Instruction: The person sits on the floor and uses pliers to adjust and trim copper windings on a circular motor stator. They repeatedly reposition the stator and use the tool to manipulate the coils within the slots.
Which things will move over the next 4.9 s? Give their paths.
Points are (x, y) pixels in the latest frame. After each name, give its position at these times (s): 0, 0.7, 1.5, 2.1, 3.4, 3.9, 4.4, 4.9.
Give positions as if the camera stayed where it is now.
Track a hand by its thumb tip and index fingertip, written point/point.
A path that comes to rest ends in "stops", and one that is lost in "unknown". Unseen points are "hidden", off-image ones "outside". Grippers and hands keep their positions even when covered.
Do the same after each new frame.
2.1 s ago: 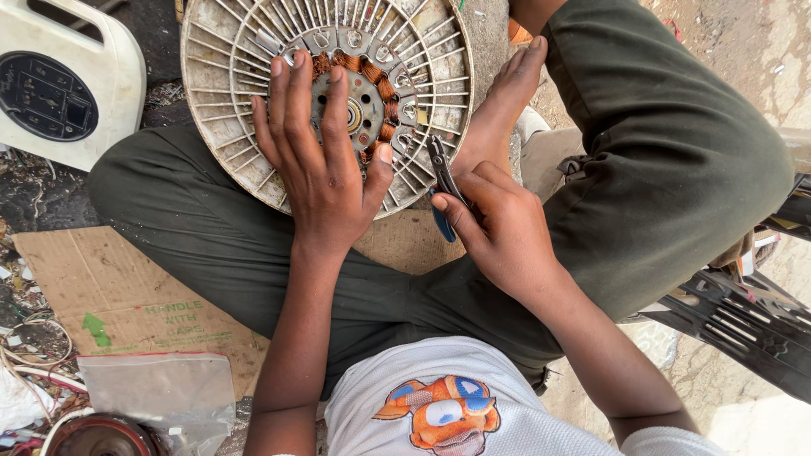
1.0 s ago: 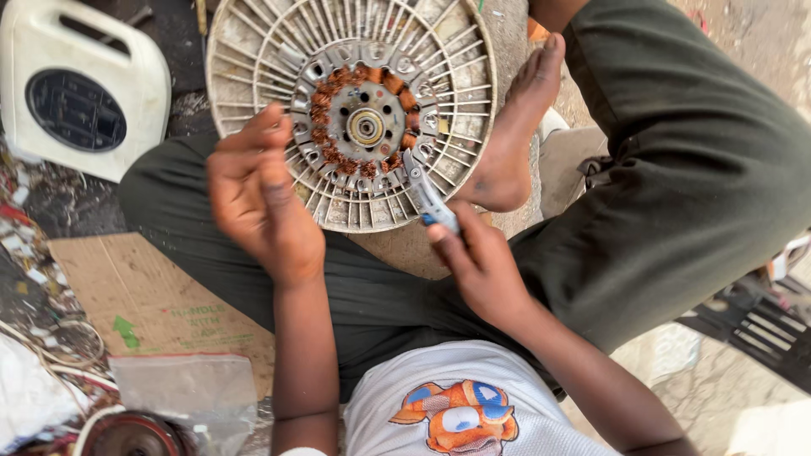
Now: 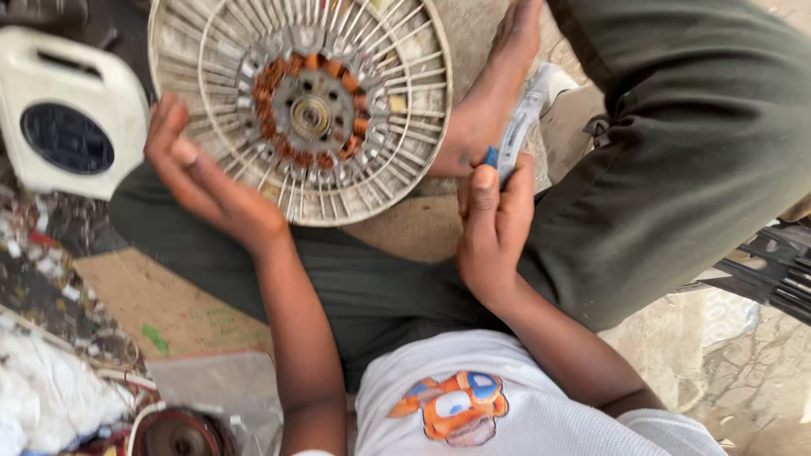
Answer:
copper-wound motor stator on round white grille: (307, 106) (318, 116) (325, 110) (326, 111) (314, 114) (328, 111) (329, 110) (337, 111)
blue-handled cutting pliers: (516, 129) (387, 201) (437, 164) (422, 164) (410, 174) (411, 180) (412, 195) (409, 190)
left hand: (185, 160)/(186, 119) (215, 132)/(213, 116) (307, 161)/(240, 122) (316, 160)/(212, 110) (349, 153)/(256, 104) (312, 152)/(256, 104) (261, 235)/(239, 146) (207, 378)/(268, 319)
right hand: (451, 187)/(449, 181) (397, 236)/(408, 219) (429, 203)/(423, 201) (427, 203)/(412, 206) (409, 214)/(409, 212) (432, 221)/(435, 195) (433, 215)/(432, 202) (430, 207)/(430, 198)

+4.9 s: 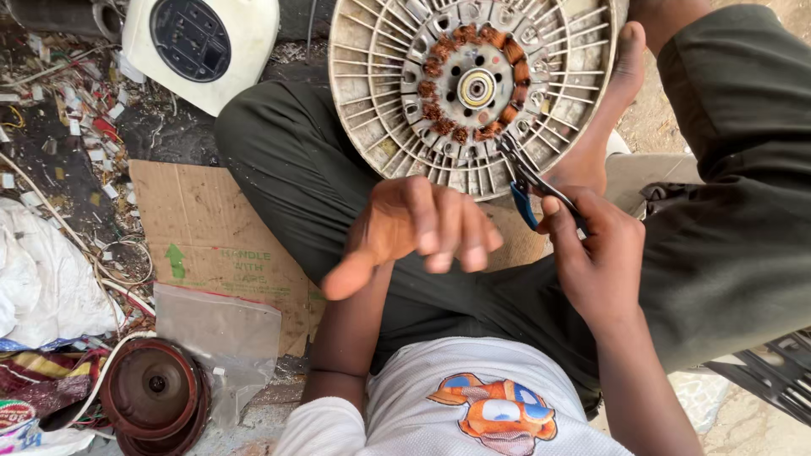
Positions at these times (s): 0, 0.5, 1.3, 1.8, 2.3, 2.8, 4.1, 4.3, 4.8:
copper-wound motor stator on round white grille: (474, 81) (474, 81) (474, 81) (484, 88) (488, 81) (489, 77) (495, 82) (491, 91) (489, 80)
blue-handled cutting pliers: (530, 180) (530, 178) (538, 177) (527, 167) (524, 163) (525, 173) (524, 174) (512, 174) (521, 153)
left hand: (324, 291)/(419, 250) (369, 290)/(397, 289) (452, 47)/outside (467, 46)/(458, 1) (465, 44)/(454, 3) (463, 44)/(456, 0) (465, 41)/(458, 0) (463, 43)/(455, 2) (455, 35)/(449, 3)
right hand: (549, 201)/(545, 194) (548, 196)/(547, 189) (559, 198)/(557, 177) (539, 194)/(545, 181) (536, 182)/(556, 191) (546, 147)/(564, 163) (540, 187)/(560, 186) (512, 184)/(526, 182) (507, 163)/(542, 167)

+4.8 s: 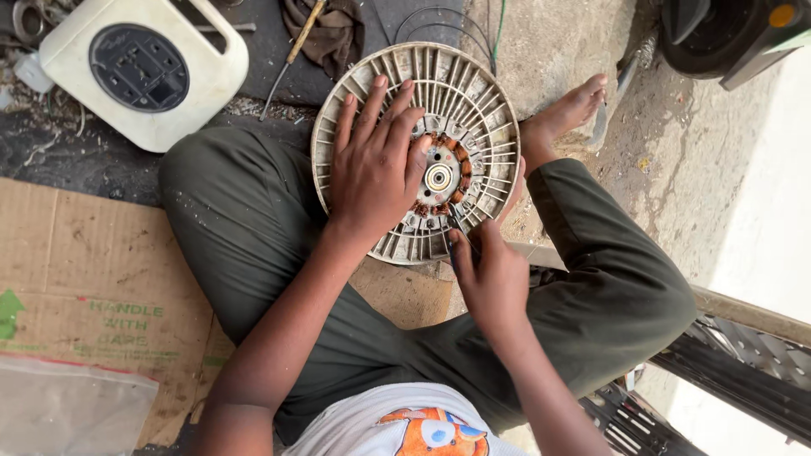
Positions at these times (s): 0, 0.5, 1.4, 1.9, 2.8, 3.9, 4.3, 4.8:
copper-wound motor stator on round white grille: (431, 170) (431, 165) (433, 172) (436, 182) (438, 166) (440, 165) (445, 158) (436, 148)
blue-handled cutting pliers: (457, 227) (460, 233) (464, 238) (454, 240) (482, 237) (484, 230) (470, 237) (471, 217)
left hand: (421, 136)/(413, 113) (422, 135)/(414, 108) (420, 141)/(416, 111) (414, 141)/(414, 113) (447, 201)/(429, 139) (441, 192)/(421, 141) (432, 190)/(423, 139) (429, 179)/(429, 138)
right hand: (447, 233)/(472, 238) (454, 246)/(468, 242) (444, 251)/(472, 266) (439, 249)/(453, 278) (487, 263)/(485, 251) (489, 251)/(490, 241) (466, 260)/(466, 251) (465, 238)/(470, 221)

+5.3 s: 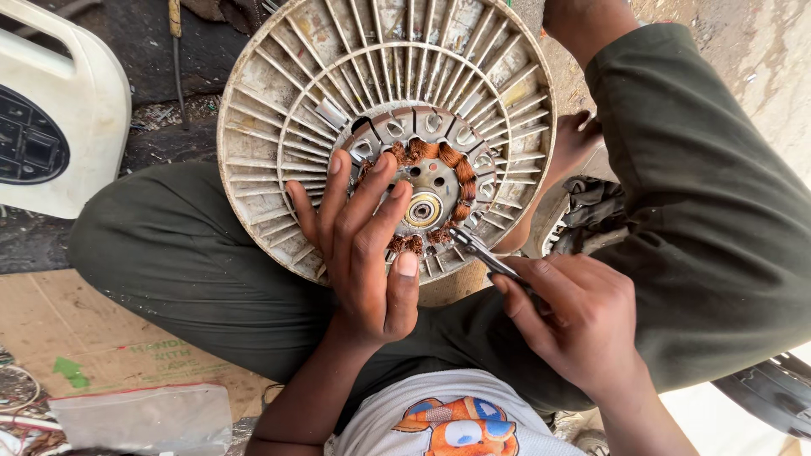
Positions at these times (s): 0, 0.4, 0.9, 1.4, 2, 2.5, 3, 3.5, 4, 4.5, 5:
copper-wound motor stator on round white grille: (412, 187) (411, 186) (411, 184) (410, 187) (410, 191) (419, 195) (420, 190) (414, 192) (420, 181) (432, 196) (426, 179)
blue-handled cutting pliers: (488, 260) (498, 266) (493, 259) (480, 248) (469, 266) (476, 260) (487, 236) (539, 248) (515, 303) (514, 328) (501, 315)
right hand: (502, 286)/(509, 266) (514, 293)/(512, 273) (519, 296)/(506, 264) (504, 281)/(506, 270) (456, 278)/(495, 276) (468, 283)/(481, 270) (457, 270)/(493, 261) (517, 276)/(509, 255) (524, 312)/(530, 283) (530, 332)/(536, 322) (548, 362)/(552, 349)

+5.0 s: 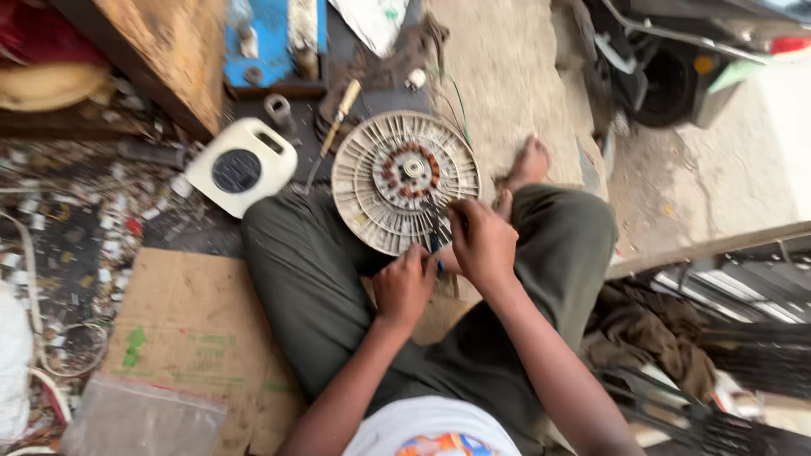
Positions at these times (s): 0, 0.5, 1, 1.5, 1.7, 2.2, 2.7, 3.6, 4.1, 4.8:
blue-handled cutting pliers: (437, 225) (433, 232) (429, 225) (424, 213) (426, 212) (432, 211) (435, 211) (434, 210) (423, 209) (420, 206)
left hand: (434, 251)/(419, 255) (441, 263)/(435, 276) (442, 250)/(444, 265) (444, 236)/(447, 253) (441, 236)/(445, 249) (447, 231)/(448, 253) (448, 232)/(453, 248) (442, 233)/(451, 247) (426, 234)/(440, 244) (422, 235)/(433, 259)
right hand: (451, 205)/(452, 202) (449, 208)/(443, 203) (443, 220)/(427, 204) (428, 223)/(414, 204) (440, 200)/(422, 196) (444, 224)/(428, 213) (439, 216)/(431, 208) (445, 185)/(440, 173) (421, 201)/(419, 216) (412, 217)/(418, 232)

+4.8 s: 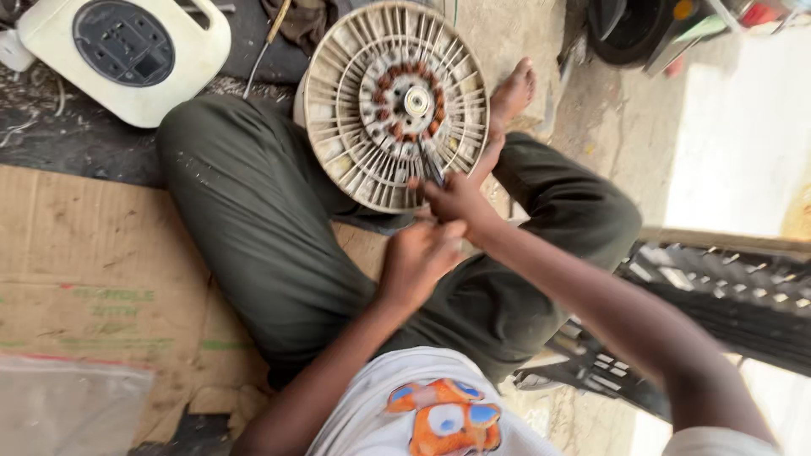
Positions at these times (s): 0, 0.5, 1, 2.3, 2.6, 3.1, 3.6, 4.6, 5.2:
blue-handled cutting pliers: (430, 168) (458, 212) (464, 205) (475, 195) (433, 204) (409, 206) (408, 192) (408, 181) (401, 180)
left hand: (445, 228)/(448, 252) (428, 160)/(409, 113) (423, 143)/(412, 95) (395, 128)/(394, 100) (386, 123)/(385, 102) (407, 224)/(386, 213) (400, 225)/(385, 225) (401, 223)/(390, 231) (394, 211)/(389, 215)
right hand: (420, 184)/(421, 198) (445, 230)/(437, 220) (446, 227)/(443, 211) (482, 198)/(469, 194) (430, 223)/(427, 220) (439, 212)/(421, 207) (442, 195)/(424, 195) (441, 177)/(427, 172) (418, 187)/(399, 188)

